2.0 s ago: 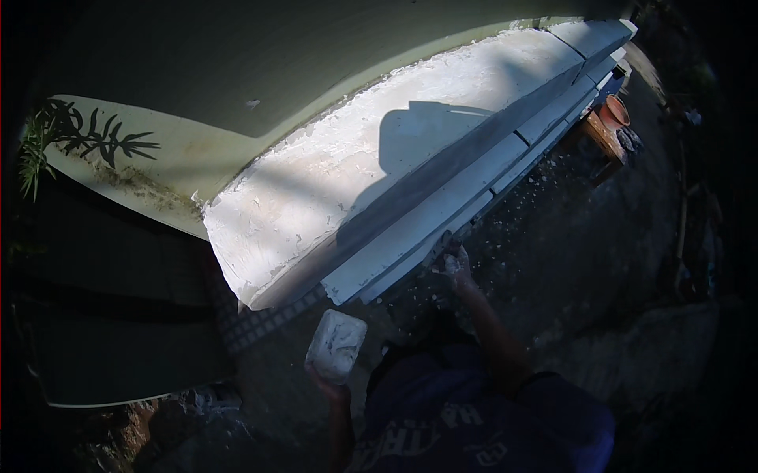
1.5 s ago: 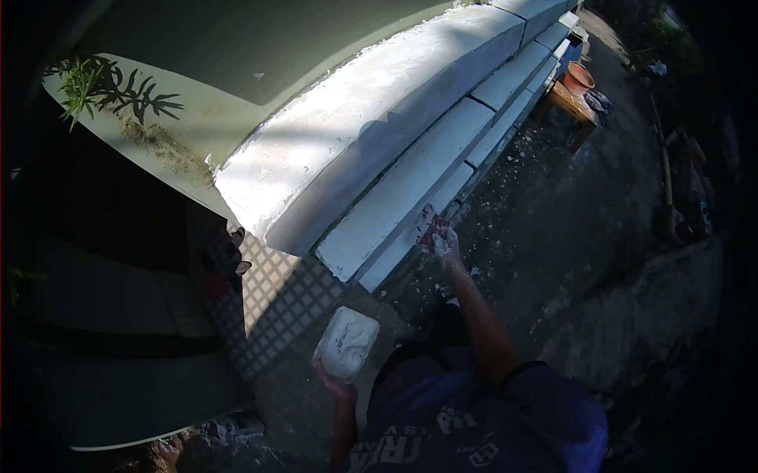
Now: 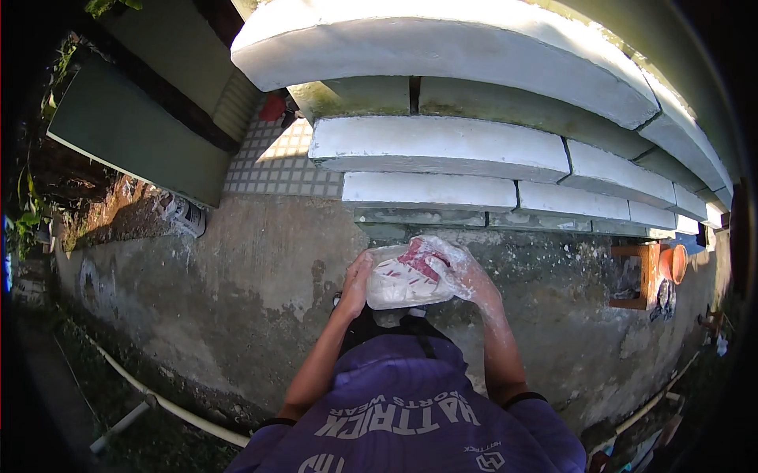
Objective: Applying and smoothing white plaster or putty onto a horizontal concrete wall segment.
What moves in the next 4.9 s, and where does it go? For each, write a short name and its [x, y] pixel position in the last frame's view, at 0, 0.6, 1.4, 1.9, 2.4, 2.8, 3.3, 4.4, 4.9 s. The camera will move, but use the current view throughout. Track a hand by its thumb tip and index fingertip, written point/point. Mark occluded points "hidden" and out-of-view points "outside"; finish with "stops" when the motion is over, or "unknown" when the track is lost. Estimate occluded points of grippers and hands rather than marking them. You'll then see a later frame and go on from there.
white plastic plaster tub: [403, 278] [368, 314] [351, 331] [325, 315] [342, 293] [336, 313] [330, 309] [337, 290] [346, 285]
red putty scraper: [424, 259] [398, 303] [395, 309] [442, 277] [470, 220] [466, 217] [452, 218] [486, 227] [492, 225]
left hand: [367, 257]/[379, 254] [326, 299]/[342, 296] [318, 305]/[334, 303] [286, 315]/[303, 306] [299, 311]/[316, 295] [300, 332]/[312, 316] [296, 328]/[309, 311] [302, 309]/[316, 292] [313, 304]/[325, 288]
right hand: [432, 264]/[427, 242] [414, 308]/[416, 295] [411, 321]/[422, 301] [441, 285]/[444, 276] [466, 209]/[467, 203] [468, 219]/[469, 208] [454, 219]/[453, 211] [484, 226]/[490, 213] [492, 226]/[498, 220]

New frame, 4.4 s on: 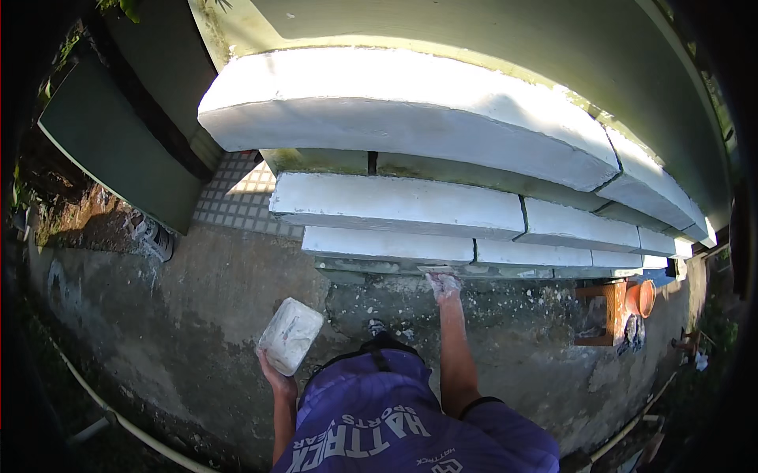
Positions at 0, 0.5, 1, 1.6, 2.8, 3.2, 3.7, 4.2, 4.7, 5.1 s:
white plastic plaster tub: [290, 336] [298, 331] [308, 334] [306, 343] [246, 370] [245, 374] [262, 367] [270, 376] [262, 392] [260, 398]
red putty scraper: [439, 277] [445, 275] [462, 273] [423, 270] [409, 260] [412, 271] [420, 274] [387, 278] [365, 254] [344, 272]
left hand: [256, 352]/[270, 337] [267, 348]/[278, 333] [275, 354]/[287, 338] [274, 365]/[284, 348] [221, 389]/[230, 372] [223, 393]/[230, 376] [241, 390]/[248, 373] [250, 400]/[255, 383] [245, 415]/[249, 400] [246, 421]/[250, 406]
right hand: [437, 275]/[444, 263] [445, 276]/[452, 270] [462, 268]/[465, 261] [424, 262]/[419, 256] [407, 255]/[411, 247] [411, 268]/[417, 257] [416, 277]/[427, 264] [388, 269]/[391, 259] [366, 247]/[359, 242] [330, 271]/[340, 269]

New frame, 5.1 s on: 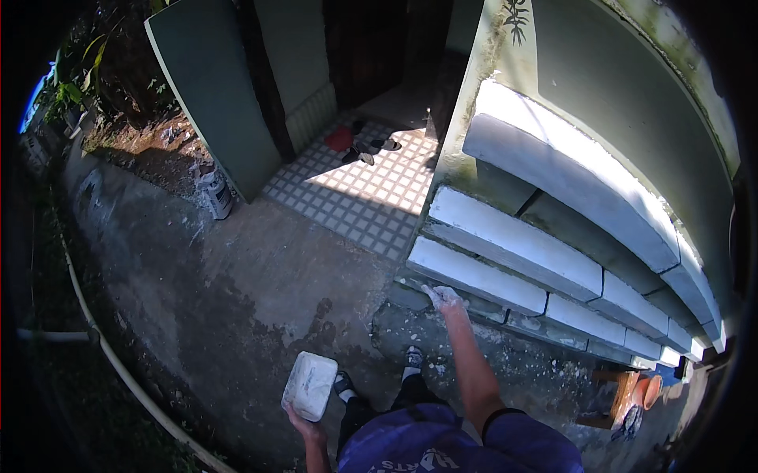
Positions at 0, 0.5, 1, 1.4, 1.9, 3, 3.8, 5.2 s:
white plastic plaster tub: [309, 385] [310, 378] [304, 376] [347, 363] [381, 401] [471, 413] [443, 447] [469, 420]
red putty scraper: [436, 293] [431, 286] [413, 275] [394, 350] [379, 399] [494, 398] [483, 438] [538, 398]
left hand: [284, 404]/[292, 389] [279, 394]/[290, 380] [272, 383]/[285, 370] [304, 349]/[319, 341] [366, 367]/[382, 369] [445, 398]/[450, 390] [416, 449]/[423, 434] [442, 427]/[440, 414]
right hand: [426, 288]/[431, 289] [424, 279]/[429, 278] [415, 284]/[419, 272] [407, 363]/[410, 346] [389, 407]/[394, 386] [501, 402]/[500, 378] [493, 446]/[504, 429] [540, 412]/[542, 401]

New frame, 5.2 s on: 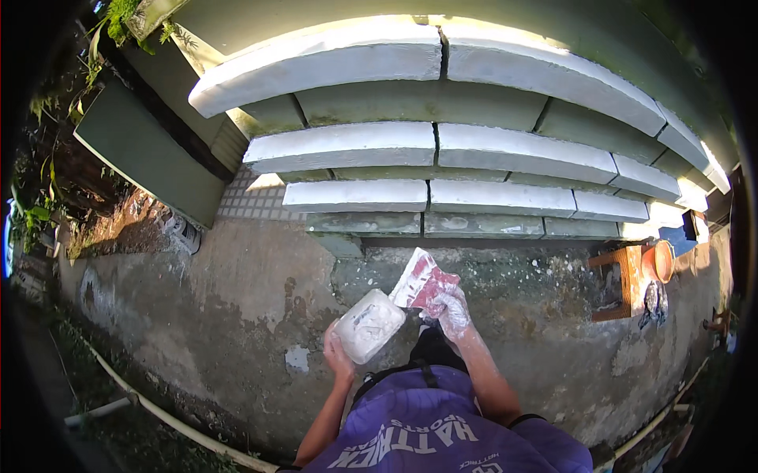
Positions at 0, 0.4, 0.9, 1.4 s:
white plastic plaster tub: [368, 326] [370, 300] [344, 308] [338, 301]
red putty scraper: [423, 281] [434, 248] [447, 242] [454, 241]
left hand: [332, 336]/[336, 325] [337, 318]/[344, 309] [314, 327]/[319, 316] [311, 321]/[315, 311]
right hand: [436, 297]/[433, 285] [450, 261]/[447, 251] [446, 246]/[450, 235] [453, 238]/[455, 227]

